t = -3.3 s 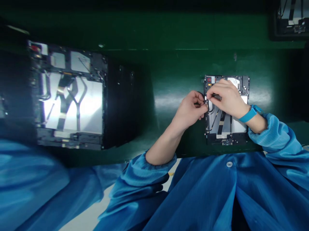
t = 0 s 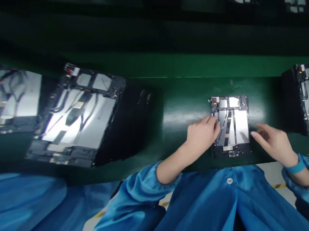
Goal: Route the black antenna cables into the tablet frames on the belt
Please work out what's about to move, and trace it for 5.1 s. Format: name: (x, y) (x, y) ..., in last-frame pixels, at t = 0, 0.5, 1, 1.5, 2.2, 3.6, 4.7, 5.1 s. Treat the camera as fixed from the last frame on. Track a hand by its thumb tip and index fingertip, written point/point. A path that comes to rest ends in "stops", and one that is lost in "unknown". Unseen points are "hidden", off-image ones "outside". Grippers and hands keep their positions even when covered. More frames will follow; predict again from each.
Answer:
left hand: (216, 124)/(215, 122) (211, 124)/(212, 126) (209, 114)/(210, 113) (213, 115)/(210, 112) (211, 107)/(212, 112) (230, 117)/(223, 117) (232, 107)/(233, 111) (234, 106)/(235, 108)
right hand: (251, 132)/(253, 126) (222, 94)/(221, 97) (230, 113)/(228, 116) (229, 116)/(228, 119) (232, 118)/(228, 118) (241, 113)/(240, 111) (243, 108)/(249, 105) (241, 106)/(245, 103)

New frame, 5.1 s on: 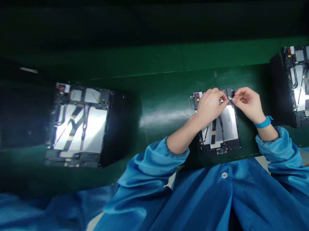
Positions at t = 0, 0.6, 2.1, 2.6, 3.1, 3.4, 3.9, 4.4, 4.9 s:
left hand: (225, 100)/(226, 102) (223, 100)/(224, 103) (224, 100)/(226, 100) (196, 121)/(197, 122) (198, 133)/(196, 123) (204, 139)/(200, 131) (202, 129)/(196, 126) (201, 129)/(194, 126) (199, 121)/(193, 119)
right hand: (230, 100)/(234, 96) (230, 104)/(232, 98) (230, 104)/(232, 98) (218, 107)/(220, 103) (212, 131)/(209, 134) (201, 122)/(202, 128) (199, 117)/(199, 123) (200, 115)/(199, 120) (201, 109)/(198, 115)

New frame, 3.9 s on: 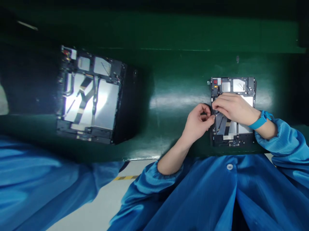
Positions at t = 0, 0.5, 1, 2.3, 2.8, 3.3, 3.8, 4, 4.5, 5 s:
black tablet frame with silver panel: (233, 112) (233, 112) (231, 112) (233, 113) (233, 111) (173, 106) (87, 98) stops
black tablet frame with silver panel: hidden outside outside outside outside outside (270, 0) outside (228, 100) (233, 115)
left hand: (215, 118)/(208, 114) (213, 118)/(206, 114) (212, 109)/(206, 106) (217, 93)/(209, 93) (217, 109)/(213, 92) unknown
right hand: (214, 106)/(212, 112) (215, 103)/(212, 109) (216, 98)/(212, 103) (226, 89)/(219, 88) (235, 115)/(249, 91) (238, 83)/(245, 67) (280, 33)/(279, 37) (284, 16)/(279, 28) (243, 129)/(244, 136) (239, 81)/(242, 82)

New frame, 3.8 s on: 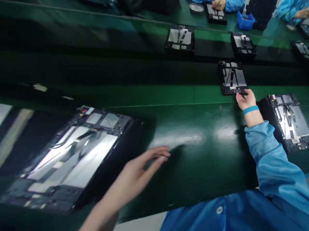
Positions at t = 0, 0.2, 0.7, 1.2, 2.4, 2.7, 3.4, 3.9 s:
black tablet frame with silver panel: (233, 78) (232, 73) (212, 140) (218, 150) stops
left hand: (163, 158)/(166, 152) (191, 154)/(193, 149) (204, 148)/(202, 140) (206, 156)/(208, 155) (203, 137)/(200, 132) (202, 137)/(199, 132) (201, 131)/(202, 134) (201, 129)/(203, 133)
right hand: (245, 89)/(244, 91) (244, 81)/(243, 87) (232, 164)/(235, 172) (223, 121)/(225, 121) (218, 137)/(216, 139) (218, 137)/(216, 139) (222, 138)/(218, 137) (225, 136)/(223, 135)

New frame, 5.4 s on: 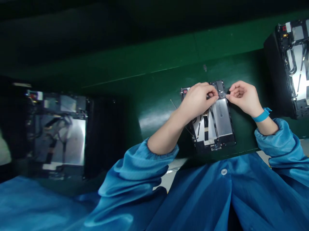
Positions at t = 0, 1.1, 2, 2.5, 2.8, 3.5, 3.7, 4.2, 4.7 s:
left hand: (215, 97)/(215, 100) (217, 92)/(218, 94) (221, 92)/(220, 95) (183, 125)/(189, 121) (185, 134)/(192, 130) (199, 132)/(191, 114) (198, 129)/(190, 114) (196, 123)/(189, 115) (195, 118)/(187, 114)
right hand: (224, 97)/(230, 93) (222, 95)/(224, 87) (222, 97)/(226, 89) (215, 106)/(214, 100) (199, 132)/(194, 136) (199, 117)/(197, 123) (199, 117)/(197, 122) (195, 114)/(194, 119) (195, 106)/(191, 112)

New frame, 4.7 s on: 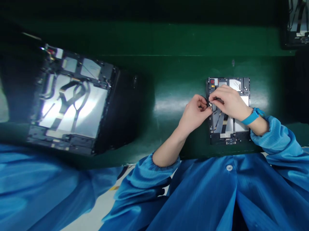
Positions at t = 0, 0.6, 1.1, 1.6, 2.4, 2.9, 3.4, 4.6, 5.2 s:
black tablet frame with silver panel: (229, 110) (229, 111) (229, 111) (230, 111) (133, 92) (67, 103) stops
black tablet frame with silver panel: (296, 22) (296, 22) (296, 22) (296, 22) (296, 22) (296, 22) hidden (223, 142) (229, 146)
left hand: (210, 110)/(205, 105) (209, 105)/(202, 97) (210, 97)/(201, 93) (214, 93)/(206, 93) (96, 86)/(73, 45) (97, 82)/(98, 71) (204, 92)/(206, 89) (210, 105)/(210, 102) (209, 108)/(208, 105)
right hand: (214, 99)/(209, 104) (214, 93)/(210, 92) (217, 92)/(212, 87) (226, 92)/(221, 88) (218, 124)/(215, 101) (257, 56)/(265, 52) unknown

